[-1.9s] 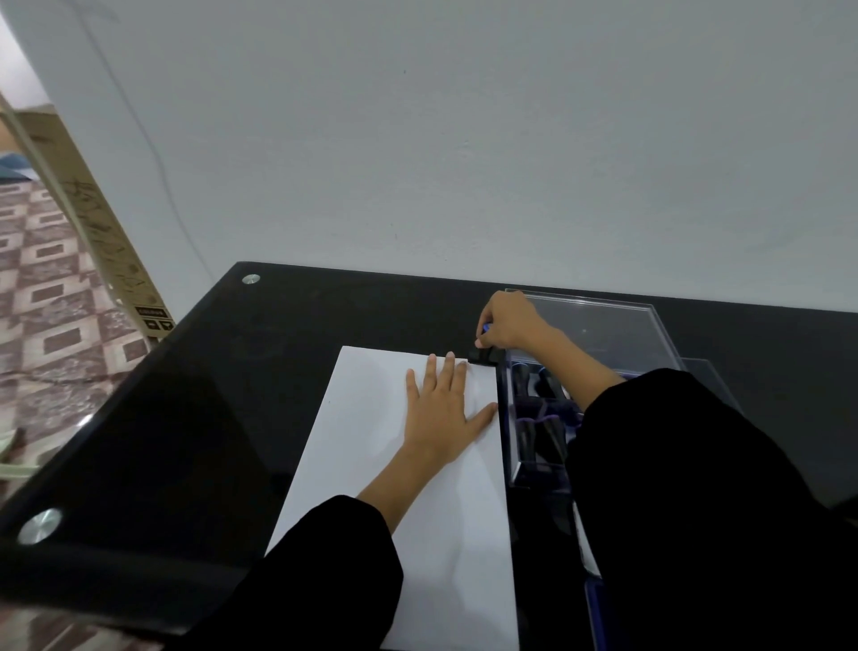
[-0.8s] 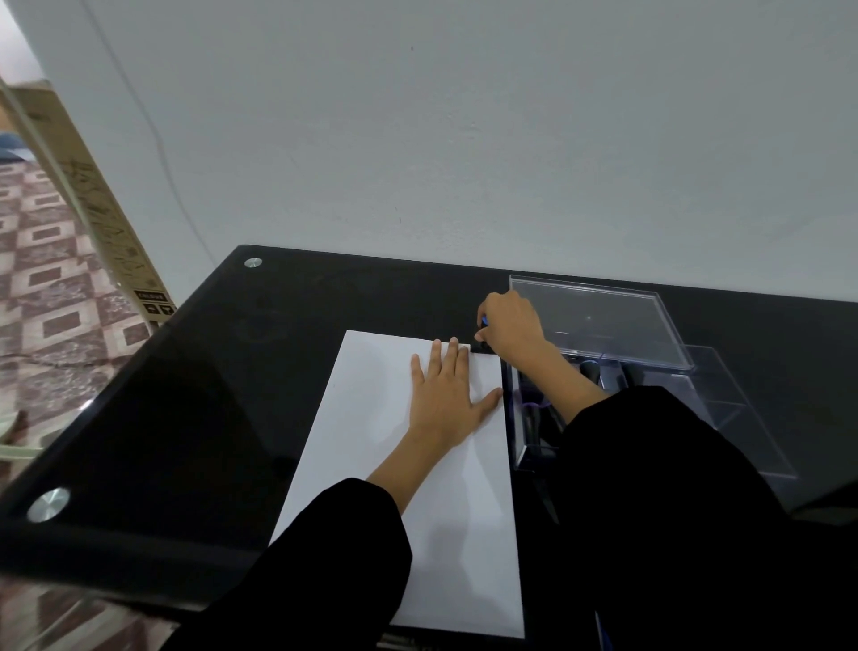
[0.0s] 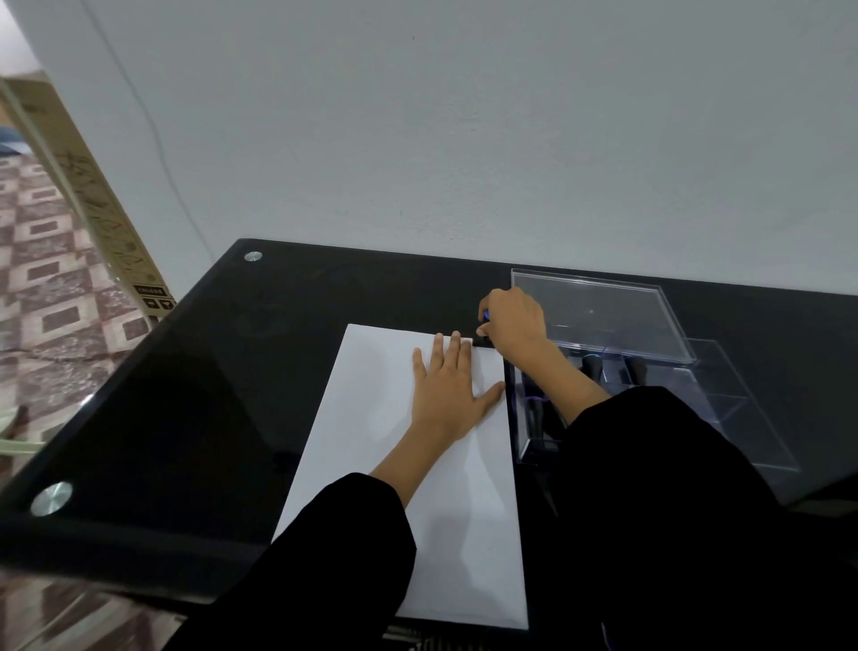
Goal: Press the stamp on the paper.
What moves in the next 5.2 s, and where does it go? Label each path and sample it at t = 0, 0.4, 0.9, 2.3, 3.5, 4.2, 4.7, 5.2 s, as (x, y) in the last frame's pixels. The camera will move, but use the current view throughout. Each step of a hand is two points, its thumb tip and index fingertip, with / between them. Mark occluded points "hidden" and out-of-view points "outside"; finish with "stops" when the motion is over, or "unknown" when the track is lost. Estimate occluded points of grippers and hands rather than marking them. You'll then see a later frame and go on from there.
blue-topped black rubber stamp: (485, 330) (486, 328) (487, 326) (657, 292) (685, 385) (697, 397) (706, 407) (706, 407)
blue-topped black rubber stamp: (637, 370) (637, 370) (637, 370) (637, 370) (637, 370) (642, 379) (668, 353) (719, 401)
left hand: (502, 378)/(466, 332) (502, 379)/(466, 333) (501, 379)/(466, 333) (580, 331)/(548, 308) (668, 406)/(640, 345) (670, 409)/(633, 341) (664, 407)/(626, 342) (678, 502)/(632, 399)
right hand: (480, 319)/(487, 311) (479, 320)/(482, 311) (478, 319)/(480, 312) (637, 290)/(657, 273) (683, 371)/(690, 352) (629, 354)/(655, 370) (656, 346)/(676, 331) (699, 396)/(711, 375)

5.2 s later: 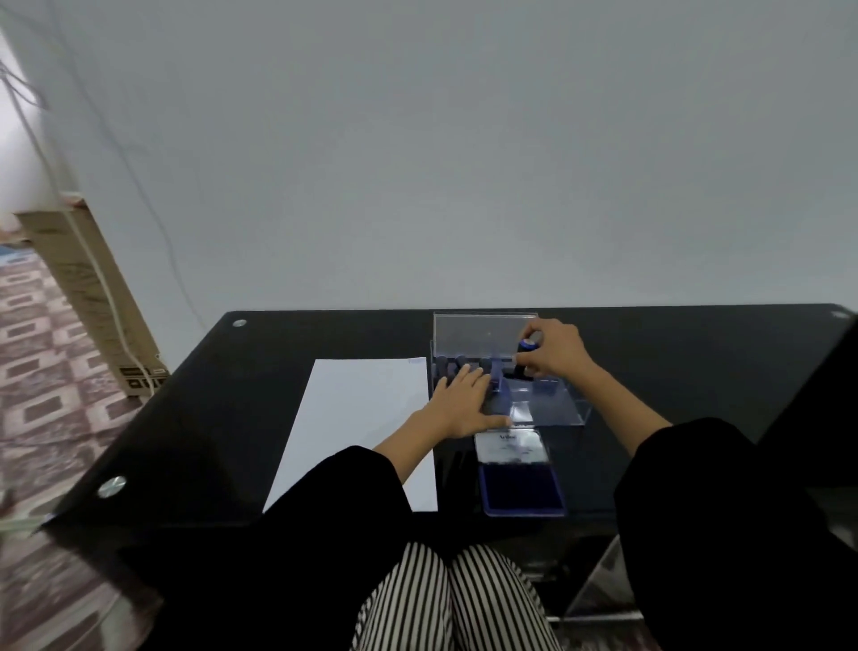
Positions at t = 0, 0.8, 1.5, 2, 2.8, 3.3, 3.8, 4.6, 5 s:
blue-topped black rubber stamp: (526, 358) (528, 466) (517, 473) (514, 475) (514, 477) (514, 477) (512, 477) (476, 347) (419, 330)
left hand: (509, 416)/(488, 369) (516, 532)/(481, 444) (520, 512)/(483, 446) (519, 512)/(483, 446) (518, 512)/(483, 447) (517, 513)/(482, 447) (519, 513)/(483, 446) (425, 375)/(419, 342) (403, 373)/(387, 351)
right hand: (515, 357)/(520, 345) (515, 473)/(522, 457) (510, 471)/(515, 457) (509, 468)/(514, 456) (510, 467)/(515, 456) (509, 469)/(513, 456) (509, 468)/(513, 455) (459, 344)/(473, 343) (411, 320)/(422, 320)

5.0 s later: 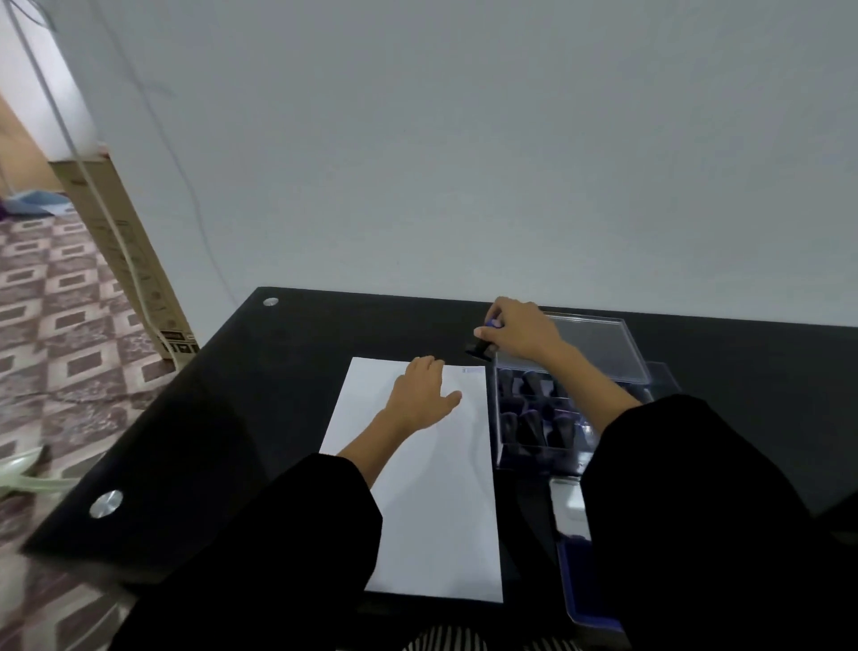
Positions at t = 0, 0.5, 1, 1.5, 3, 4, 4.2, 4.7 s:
blue-topped black rubber stamp: (485, 340) (475, 357) (476, 365) (475, 364) (475, 366) (475, 364) (475, 365) (499, 328)
left hand: (459, 389)/(439, 357) (471, 402)/(447, 365) (471, 402)/(447, 365) (472, 403)/(448, 365) (473, 403)/(448, 365) (473, 402)/(447, 365) (473, 403)/(448, 366) (468, 396)/(445, 370)
right hand: (476, 326)/(489, 325) (462, 345)/(473, 342) (466, 350)/(478, 347) (465, 348)/(478, 345) (467, 347)/(478, 346) (465, 346)/(476, 346) (468, 348)/(477, 346) (492, 309)/(504, 310)

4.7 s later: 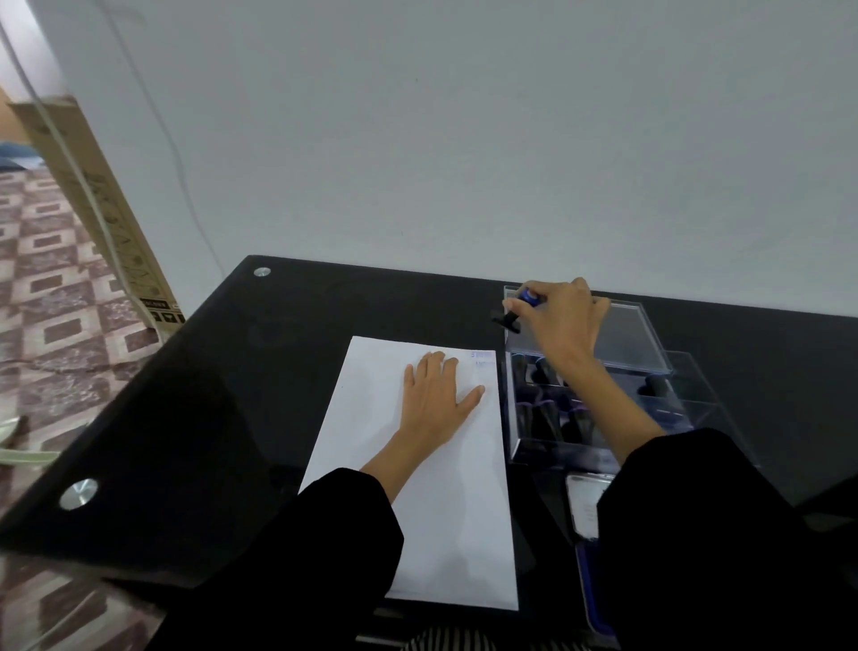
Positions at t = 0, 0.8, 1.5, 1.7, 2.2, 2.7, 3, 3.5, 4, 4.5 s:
blue-topped black rubber stamp: (517, 310) (636, 458) (665, 585) (660, 573) (645, 565) (645, 575) (645, 578) (640, 574) (638, 567) (643, 594)
left hand: (479, 382)/(453, 353) (600, 493)/(593, 446) outside/(585, 516) (639, 640)/(588, 518) (626, 629)/(581, 512) stops
right hand: (511, 289)/(523, 290) (626, 433)/(636, 419) (647, 566)/(653, 533) (641, 556)/(646, 528) (627, 548)/(630, 520) (634, 555)/(637, 527) (636, 560)/(638, 535) (633, 556)/(635, 535) (630, 547)/(630, 530) (637, 576)/(636, 552)

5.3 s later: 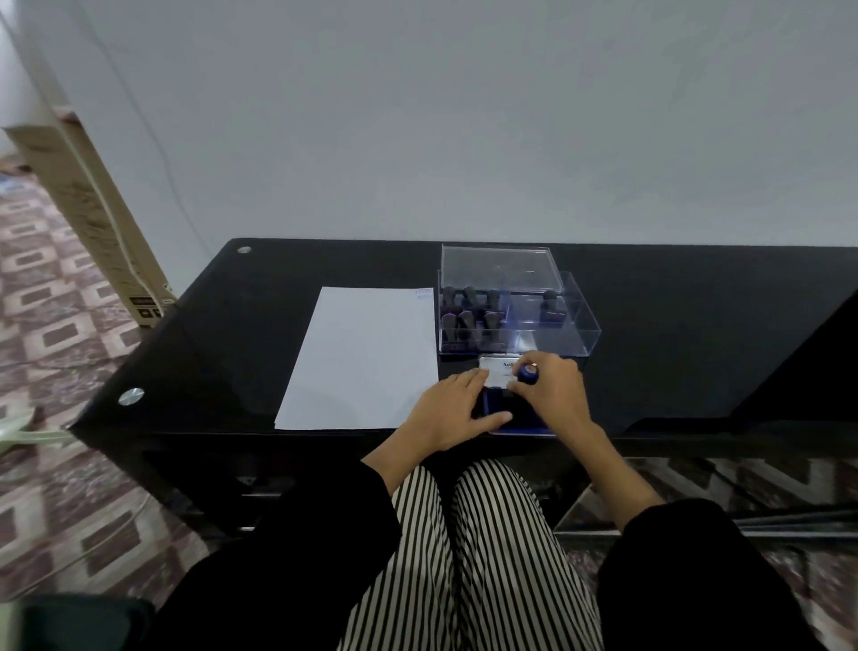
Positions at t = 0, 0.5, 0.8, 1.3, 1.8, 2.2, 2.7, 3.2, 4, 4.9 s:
blue-topped black rubber stamp: (526, 383) (456, 260) (424, 268) (419, 283) (422, 288) (423, 289) (422, 291) (421, 291) (422, 291) (487, 256)
left hand: (507, 410)/(485, 363) (405, 276)/(406, 268) (391, 290)/(389, 276) (404, 312)/(391, 290) (404, 312)/(392, 290) (405, 312)/(393, 290) (406, 313)/(392, 290) (406, 313)/(392, 290) (405, 312)/(392, 292) (426, 284)/(428, 271)
right hand: (510, 380)/(516, 371) (460, 263)/(452, 255) (417, 264)/(420, 259) (412, 277)/(413, 273) (416, 282)/(417, 277) (415, 287)/(418, 279) (417, 286)/(418, 281) (417, 284)/(416, 280) (416, 283)/(416, 280) (478, 252)/(481, 245)

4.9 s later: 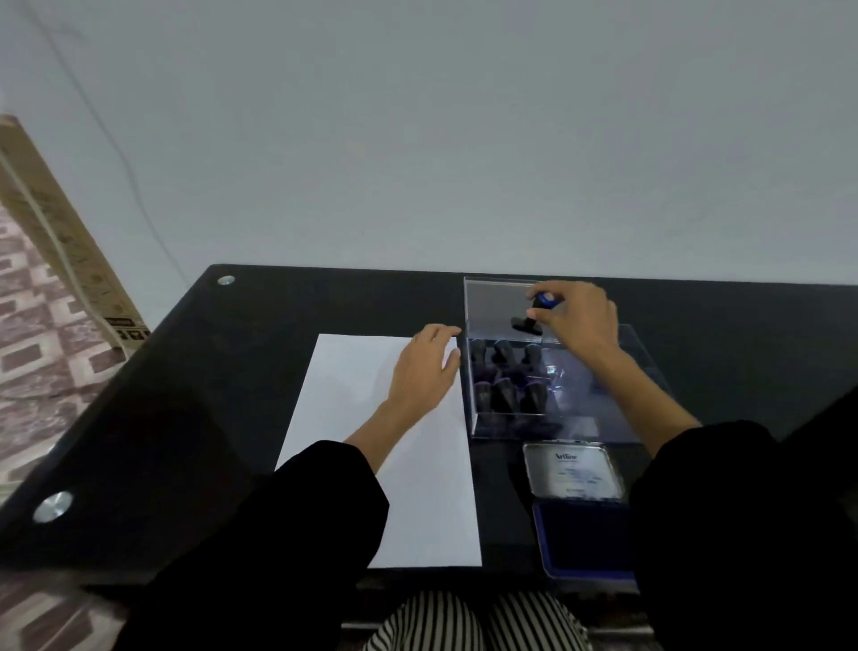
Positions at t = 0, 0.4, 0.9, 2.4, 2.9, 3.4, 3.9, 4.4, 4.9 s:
blue-topped black rubber stamp: (538, 313) (592, 327) (582, 360) hidden hidden hidden (614, 403) stops
purple-topped rubber stamp: (535, 399) (535, 399) hidden (542, 403) (547, 390) (593, 418) (609, 500) (591, 498) (589, 518)
left hand: (455, 345)/(456, 324) (552, 337)/(552, 308) (576, 361)/(563, 324) (502, 387)/(499, 355) (501, 388)/(493, 351) (523, 436)/(516, 392) (579, 582)/(544, 471) (574, 574)/(535, 469) (573, 571)/(537, 470)
right hand: (526, 308)/(528, 296) (582, 328)/(604, 308) (569, 355)/(575, 343) (534, 384)/(552, 371) (528, 369)/(553, 355) (577, 417)/(595, 386) (586, 515)/(603, 483) (571, 507)/(580, 473) (578, 521)/(578, 490)

